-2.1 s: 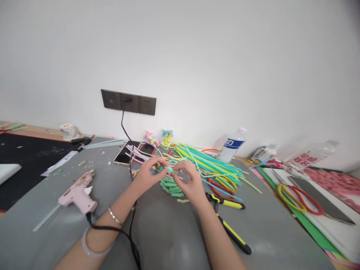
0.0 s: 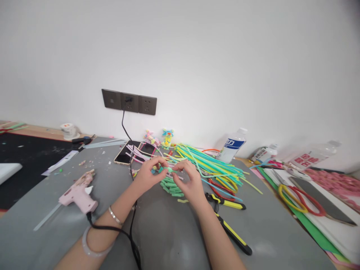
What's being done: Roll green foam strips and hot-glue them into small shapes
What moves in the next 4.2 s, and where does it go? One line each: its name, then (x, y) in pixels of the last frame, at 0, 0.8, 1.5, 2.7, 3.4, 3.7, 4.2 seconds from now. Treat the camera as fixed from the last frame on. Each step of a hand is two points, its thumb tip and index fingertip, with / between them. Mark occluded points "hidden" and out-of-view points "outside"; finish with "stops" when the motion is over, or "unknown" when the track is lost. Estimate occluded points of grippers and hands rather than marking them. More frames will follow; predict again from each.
left hand: (165, 169)/(166, 169) (165, 170)/(166, 169) (165, 169)/(166, 169) (172, 174)/(173, 172) stops

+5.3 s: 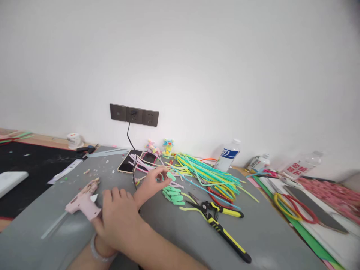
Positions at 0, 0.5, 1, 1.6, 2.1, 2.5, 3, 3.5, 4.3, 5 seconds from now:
pink hot glue gun: (84, 202) (89, 191) (194, 159) (194, 181) stops
green rolled craft piece: (171, 176) (172, 177) (169, 172) (168, 171) (167, 170) stops
left hand: (170, 179)/(171, 177) (171, 180)/(171, 179) (170, 173)/(170, 170) (168, 174)/(168, 172) (169, 175)/(169, 172) (169, 174)/(168, 172) (167, 172)/(166, 172) stops
right hand: (93, 221)/(102, 200) (91, 206)/(100, 185) (193, 163)/(181, 165) (196, 186)/(182, 187) (192, 187)/(182, 190) (192, 187)/(183, 191) stops

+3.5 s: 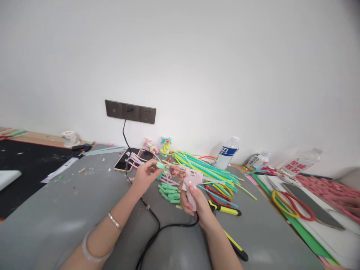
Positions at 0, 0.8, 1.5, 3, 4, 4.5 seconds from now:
pink hot glue gun: (190, 178) (190, 179) (189, 179) (197, 180) (99, 170) (79, 195)
green rolled craft piece: (161, 166) (162, 168) (162, 167) (159, 164) (166, 173) (167, 174)
left hand: (162, 169)/(161, 169) (163, 171)/(163, 170) (162, 170)/(163, 169) (160, 167)/(159, 166) (166, 176)/(164, 173) (168, 177)/(165, 176)
right hand: (189, 185)/(181, 189) (190, 187)/(180, 191) (190, 187)/(180, 192) (197, 186)/(184, 187) (101, 196)/(121, 155) (85, 209)/(93, 185)

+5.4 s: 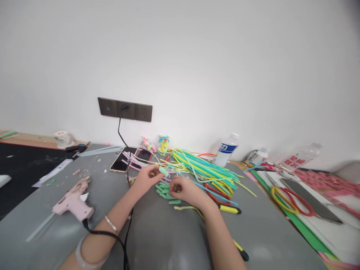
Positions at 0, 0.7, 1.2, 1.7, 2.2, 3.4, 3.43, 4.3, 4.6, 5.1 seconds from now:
short green rolled strip: (173, 188) (175, 179) (179, 172) (178, 167) (176, 166) (168, 172) stops
right hand: (172, 194)/(171, 195) (176, 181)/(172, 179) (183, 168)/(184, 170) (181, 169)/(182, 168) (177, 168)/(179, 171) (171, 172)/(172, 175) (171, 172)/(172, 175) (169, 173)/(172, 176) (170, 172)/(174, 174) (171, 172)/(171, 175)

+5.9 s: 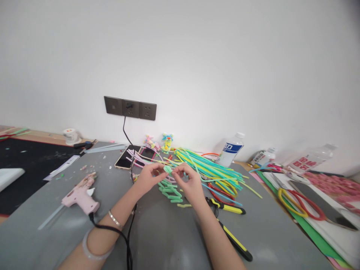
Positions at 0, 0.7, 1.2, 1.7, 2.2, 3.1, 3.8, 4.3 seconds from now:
left hand: (169, 174)/(167, 174) (168, 173)/(167, 173) (169, 172)/(169, 171) (166, 169)/(168, 167) stops
right hand: (174, 172)/(174, 176) (174, 172)/(174, 176) (174, 172)/(173, 175) (173, 172)/(173, 175) (173, 173)/(173, 169) (174, 173)/(175, 165) (174, 172)/(178, 164) (177, 170)/(179, 164)

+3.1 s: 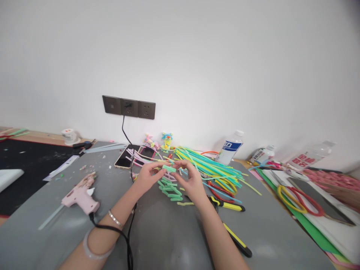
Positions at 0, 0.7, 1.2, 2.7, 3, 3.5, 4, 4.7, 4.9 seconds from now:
right hand: (174, 172)/(174, 164) (174, 171)/(177, 163) (176, 168)/(178, 163) (173, 173)/(174, 171) stops

